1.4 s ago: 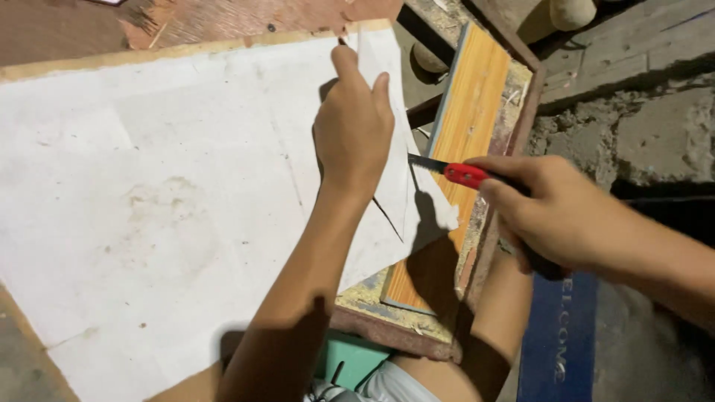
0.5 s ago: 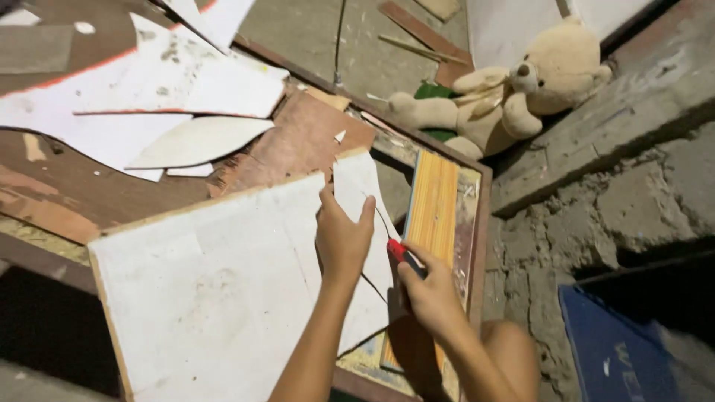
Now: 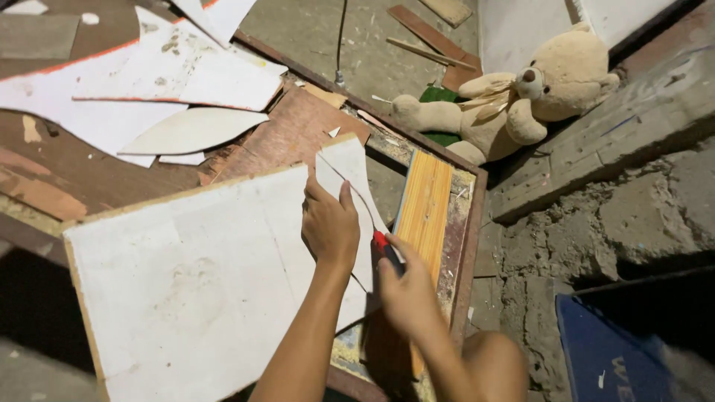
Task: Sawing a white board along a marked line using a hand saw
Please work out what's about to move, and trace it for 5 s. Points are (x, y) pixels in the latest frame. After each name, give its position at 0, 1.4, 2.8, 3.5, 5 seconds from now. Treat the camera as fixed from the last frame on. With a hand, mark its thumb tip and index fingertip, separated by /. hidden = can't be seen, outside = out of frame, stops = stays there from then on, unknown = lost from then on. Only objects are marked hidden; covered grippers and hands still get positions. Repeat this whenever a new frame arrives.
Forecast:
red and black hand saw: (380, 239) (392, 245) (429, 324) (375, 235) (368, 235)
large white board: (221, 274) (226, 266) (222, 261) (216, 255) (222, 255)
left hand: (346, 182)/(308, 163) (343, 187)/(316, 180) (341, 183)/(320, 179) (337, 179)/(316, 182) (347, 191)/(325, 178)
right hand: (382, 257)/(382, 231) (396, 281)/(402, 271) (448, 362)/(442, 325) (382, 265)/(387, 240) (356, 277)/(371, 241)

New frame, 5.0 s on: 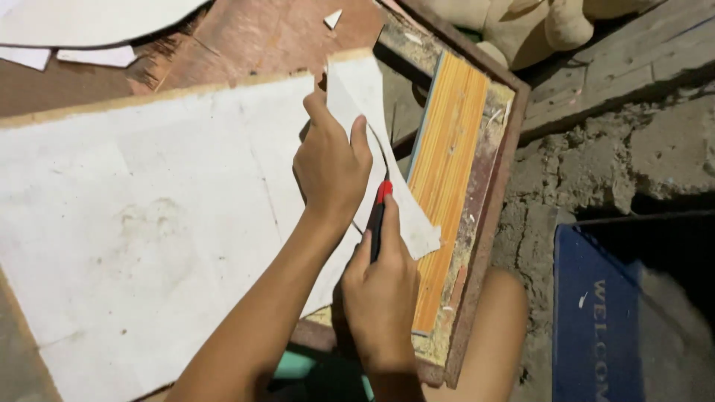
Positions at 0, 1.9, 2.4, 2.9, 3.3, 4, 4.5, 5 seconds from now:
red and black hand saw: (385, 189) hidden (496, 367) (511, 337) (542, 276) (388, 204) (407, 206) (388, 185)
large white board: (188, 212) (187, 230) (192, 225) (189, 221) (191, 224) (186, 228) (196, 224) (194, 223)
left hand: (356, 124)/(325, 104) (349, 120)/(316, 104) (350, 113)/(318, 106) (351, 111)/(321, 111) (347, 113)/(319, 110) (343, 111)/(317, 102) (367, 132)/(317, 88) (368, 144)/(328, 99)

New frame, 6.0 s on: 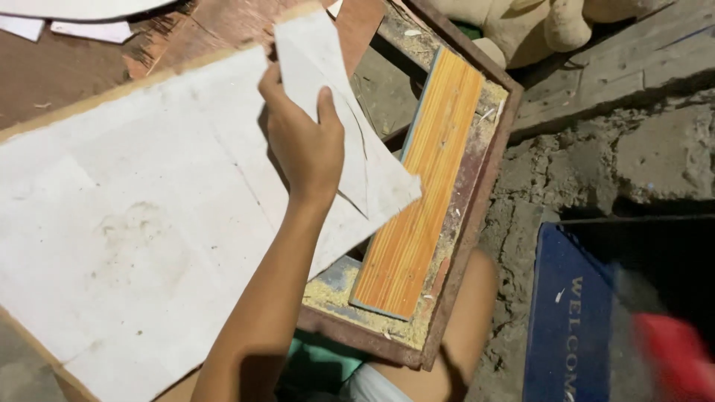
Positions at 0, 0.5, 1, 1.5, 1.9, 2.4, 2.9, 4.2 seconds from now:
red and black hand saw: (665, 341) (571, 319) (456, 292) (434, 236) (359, 148) (425, 250) (442, 256) (414, 250)
large white board: (181, 199) (180, 198) (177, 201) (174, 196) (178, 195) (171, 208) (172, 205) (166, 215)
left hand: (322, 93)/(282, 67) (319, 87)/(278, 65) (322, 88)/(282, 64) (319, 91)/(281, 63) (316, 87)/(280, 62) (310, 86)/(272, 63) stops

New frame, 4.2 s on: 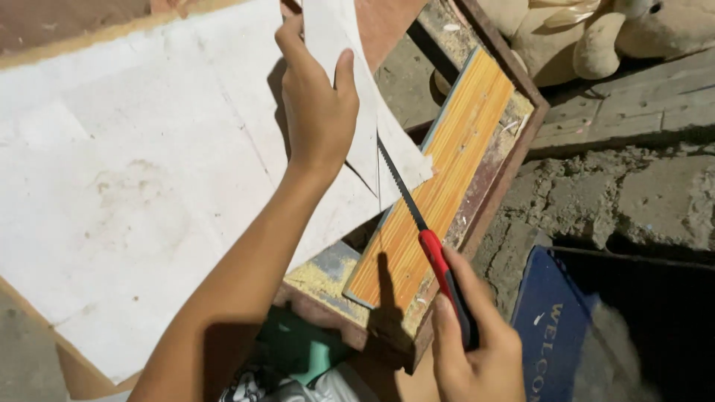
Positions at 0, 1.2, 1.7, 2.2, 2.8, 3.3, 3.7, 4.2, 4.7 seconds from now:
red and black hand saw: (431, 246) (438, 287) (396, 189) (390, 153) (374, 146) (413, 187) (439, 173) (430, 181) (396, 170)
left hand: (348, 55)/(313, 24) (352, 49)/(310, 21) (345, 47)/(305, 18) (350, 42)/(291, 1) (344, 51)/(294, 12) (349, 51)/(308, 22) (357, 48)/(311, 21) (355, 47)/(305, 17) (350, 48)/(321, 48)
right hand: (441, 295)/(446, 247) (443, 347)/(451, 304) (405, 230)/(409, 191) (396, 195)/(405, 155) (380, 173)/(387, 140) (423, 228)/(428, 187) (472, 203)/(463, 167) (452, 221)/(450, 178) (412, 201)/(407, 167)

